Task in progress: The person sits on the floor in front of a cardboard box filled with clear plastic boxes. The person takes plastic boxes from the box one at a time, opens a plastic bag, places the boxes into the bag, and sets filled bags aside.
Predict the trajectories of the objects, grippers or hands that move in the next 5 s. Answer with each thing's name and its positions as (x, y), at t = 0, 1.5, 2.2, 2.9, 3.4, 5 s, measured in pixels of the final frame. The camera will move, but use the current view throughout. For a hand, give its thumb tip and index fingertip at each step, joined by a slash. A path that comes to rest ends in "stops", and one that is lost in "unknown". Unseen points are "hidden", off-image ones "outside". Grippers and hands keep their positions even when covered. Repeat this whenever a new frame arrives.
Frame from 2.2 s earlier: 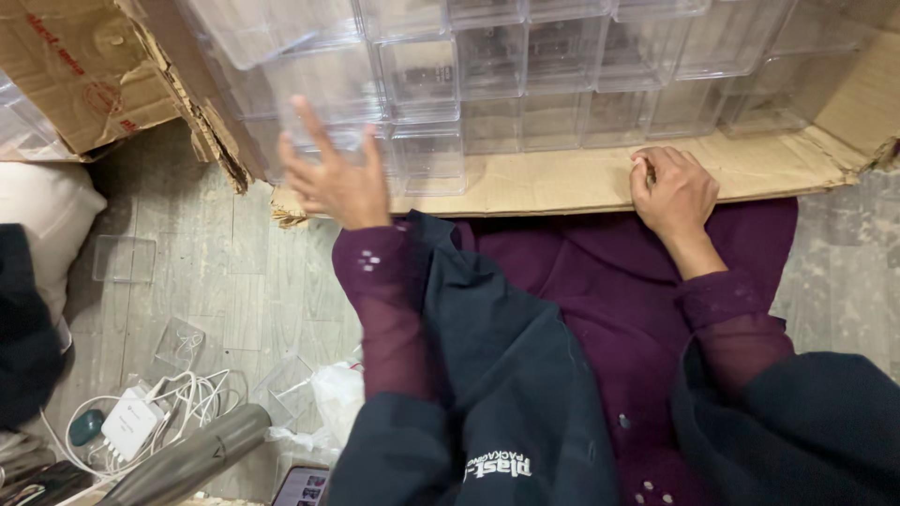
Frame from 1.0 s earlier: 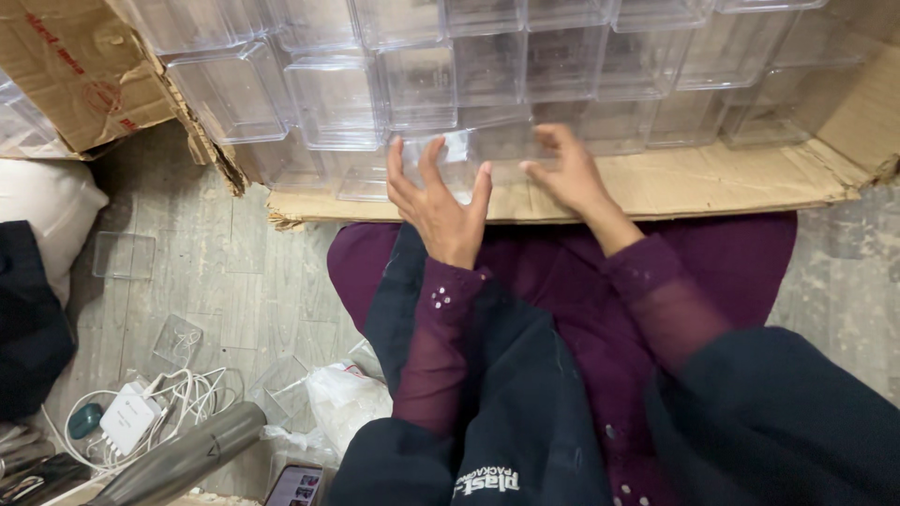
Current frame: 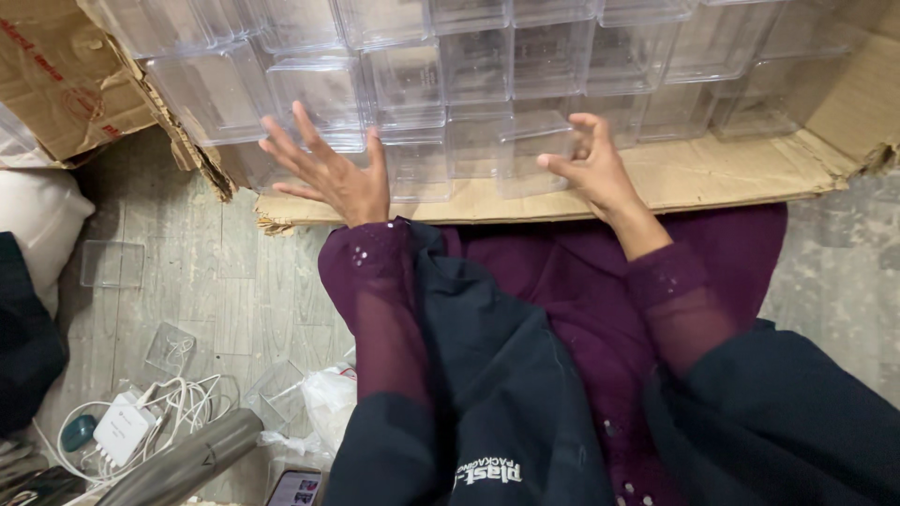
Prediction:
clear plastic box: (537, 155) (615, 132) (509, 182) (524, 183) (531, 186) outside
left hand: (375, 129)/(294, 105) (487, 185)/(489, 157) (473, 152)/(490, 110) (482, 139)/(528, 140) (489, 141)/(529, 141) (492, 151)/(477, 125)
right hand: (547, 163)/(573, 120) (617, 137)/(659, 90) (528, 178)/(533, 112) (530, 245)/(545, 117) (532, 253)/(545, 122) (612, 14)/outside

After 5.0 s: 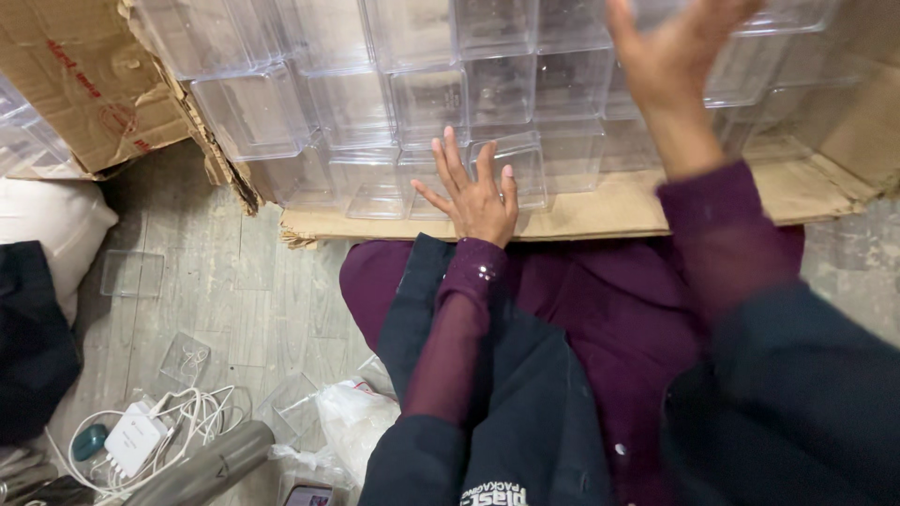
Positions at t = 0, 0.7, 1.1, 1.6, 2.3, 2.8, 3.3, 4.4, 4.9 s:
clear plastic box: (672, 17) (638, 110) (626, 118) (582, 177) stops
clear plastic box: (509, 171) (513, 174) (513, 174) (513, 174) (513, 174) (513, 174) (513, 174) (519, 195) (513, 197)
clear plastic box: hidden (639, 168) (636, 158) (645, 153) (647, 152) (648, 151) (648, 151) (650, 162) (650, 167)
clear plastic box: (253, 115) (247, 102) (277, 91) (293, 97) (304, 107) (312, 110) (357, 121) (423, 122) (429, 118)
left hand: (508, 170)/(493, 144) (287, 64)/(203, 38) (311, 62)/(241, 20) (324, 51)/(248, 27) (350, 60)/(273, 34) (357, 86)/(281, 62) (413, 109)/(338, 83) (523, 194)/(494, 152) (430, 150)/(383, 123)
right hand: (627, 41)/outside (607, 191)/(668, 131) (622, 197)/(655, 154) (643, 179)/(652, 148) (579, 185)/(595, 131) (572, 157)/(576, 116) (584, 154)/(586, 118) (653, 197)/(680, 178) (591, 120)/(621, 58)

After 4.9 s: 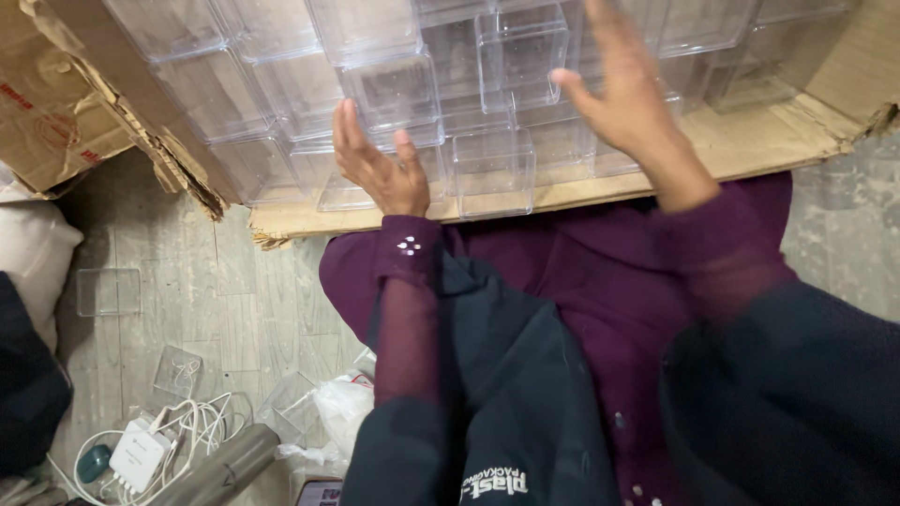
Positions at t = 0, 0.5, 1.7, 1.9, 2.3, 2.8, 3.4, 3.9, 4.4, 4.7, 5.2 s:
clear plastic box: (394, 96) (390, 101) (381, 104) (382, 104) (376, 99) (388, 99) (388, 99) (388, 99) (402, 98) (403, 105) (433, 89)
clear plastic box: (523, 59) (742, 47) (707, 103) (708, 102) (701, 100) (698, 102) (691, 97) (689, 93) (701, 93) stops
clear plastic box: hidden hidden hidden hidden hidden (498, 44) (522, 55) (526, 57) (538, 63) (482, 72) (476, 73)
left hand: (399, 130)/(345, 105) (395, 128)/(334, 103) (385, 130)/(328, 102) (386, 129)/(330, 102) (383, 127)/(325, 105) (478, 86)/(445, 29) (482, 60)/(507, 12) (393, 63)/(391, 23) (374, 109)/(354, 80) (371, 122)/(363, 91) (412, 119)/(397, 88)
right hand: (566, 80)/(591, 8) (772, 62)/(841, 2) (732, 94)/(753, 48) (702, 118)/(740, 53) (691, 116)/(736, 57) (673, 132)/(695, 64) (669, 119)/(677, 60) (680, 106)/(702, 42) (558, 71)/(583, 12) (510, 75)/(530, 34) (492, 129)/(509, 45)

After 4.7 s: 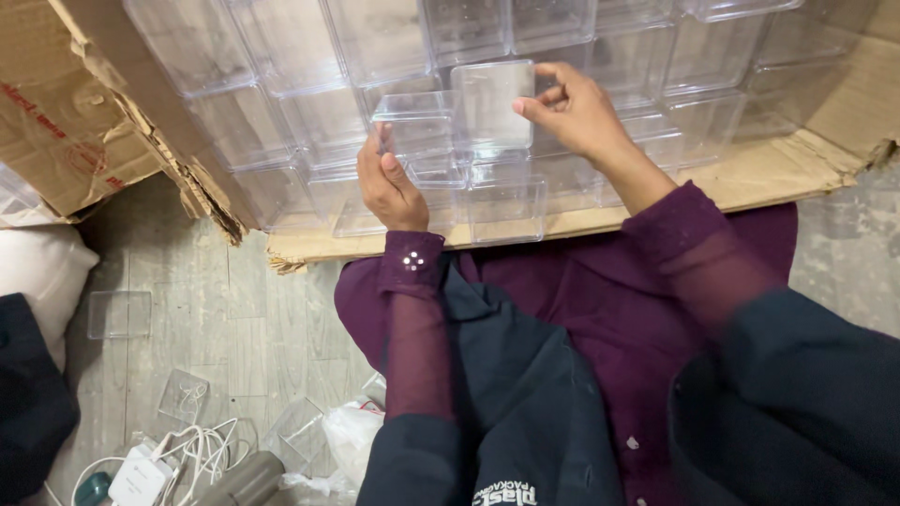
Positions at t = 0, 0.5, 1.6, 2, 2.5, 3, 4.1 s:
clear plastic box: (418, 136) (447, 123) (477, 108) stops
clear plastic box: (492, 105) (487, 108) (558, 96) stops
left hand: (386, 152)/(378, 123) (426, 149)/(412, 121) (370, 150)/(331, 121) (365, 148)/(327, 117) (369, 150)/(328, 118) (369, 151)/(329, 118) (363, 146)/(320, 113)
right hand: (518, 109)/(537, 70) (502, 160)/(519, 81) (518, 185)/(543, 110) (510, 186)/(530, 117) (571, 85)/(584, 44) (572, 62)/(584, 17) (598, 96)/(654, 15)

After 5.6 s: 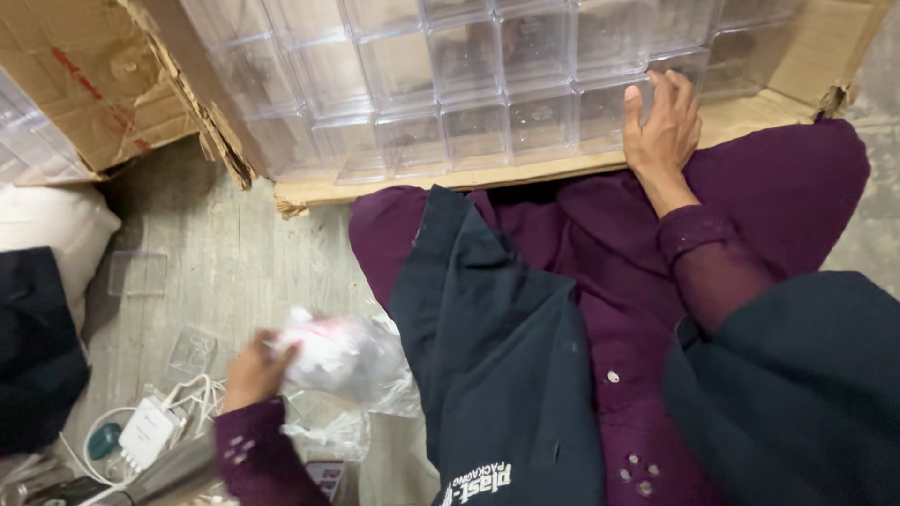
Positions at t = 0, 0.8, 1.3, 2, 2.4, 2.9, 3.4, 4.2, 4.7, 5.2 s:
pack of white plastic bags: (340, 356) (546, 197) (623, 166) (562, 220) (588, 212) stops
thin translucent plastic bag: hidden hidden hidden hidden (410, 212) (539, 190) (580, 181) (647, 76) (639, 125) (856, 168)
left hand: (304, 341)/(278, 333) (493, 230)/(486, 196) (507, 217)/(491, 199) (360, 284)/(353, 282) (386, 185)/(386, 178) (518, 154)/(518, 144) (508, 137)/(513, 153) (575, 42)/(578, 38) (583, 57)/(576, 60) (546, 140)/(542, 90)
right hand: (629, 92)/(651, 73) (595, 180)/(604, 144) (748, 66)/(739, 86) (629, 146)/(628, 126) (608, 99)/(591, 96) (546, 166)/(543, 165) (634, 135)/(619, 155) (691, 46)/(689, 28) (652, 93)/(626, 104) outside

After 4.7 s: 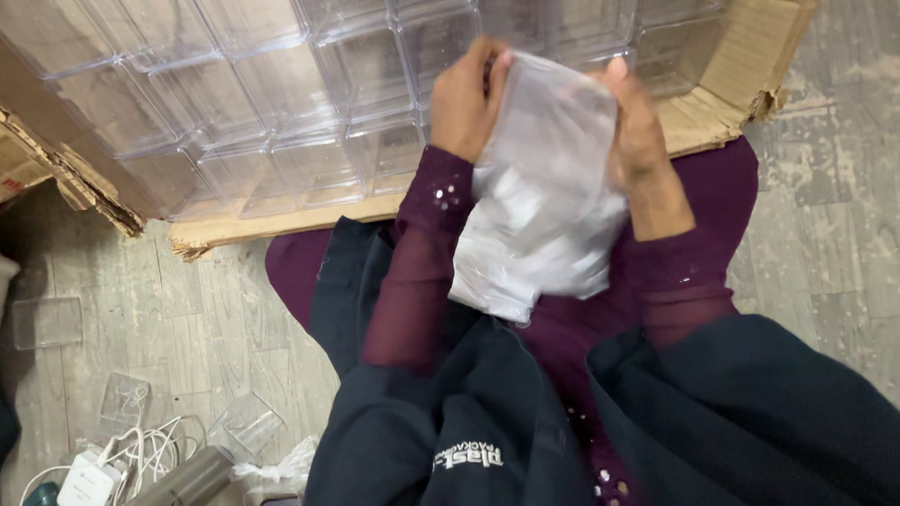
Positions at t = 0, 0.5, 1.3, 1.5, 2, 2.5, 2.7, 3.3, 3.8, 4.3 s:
pack of white plastic bags: (492, 281) (492, 281) (492, 281) (492, 281) (514, 260) (512, 258) (510, 259) (550, 287) stops
thin translucent plastic bag: (551, 169) (787, 179) (835, 90) stops
thin white plastic bag: hidden hidden hidden hidden hidden hidden hidden (563, 122) (468, 198) (475, 212)
left hand: (511, 53)/(504, 55) (486, 138)/(476, 86) (481, 133)/(474, 86) (447, 133)/(454, 111) (467, 187)/(473, 174) (484, 214)/(489, 197) (486, 208)/(490, 190) (462, 147)/(492, 156) (442, 131)/(474, 132) (485, 171)/(487, 170)
right hand: (585, 93)/(561, 104) (869, 179)/(845, 154) (777, 150)/(774, 141) (655, 152)/(652, 145) (547, 223)/(527, 209) (518, 224)/(516, 204) (516, 212)/(520, 202) (635, 95)/(645, 104) (483, 317)/(468, 298) (510, 153)/(509, 139)

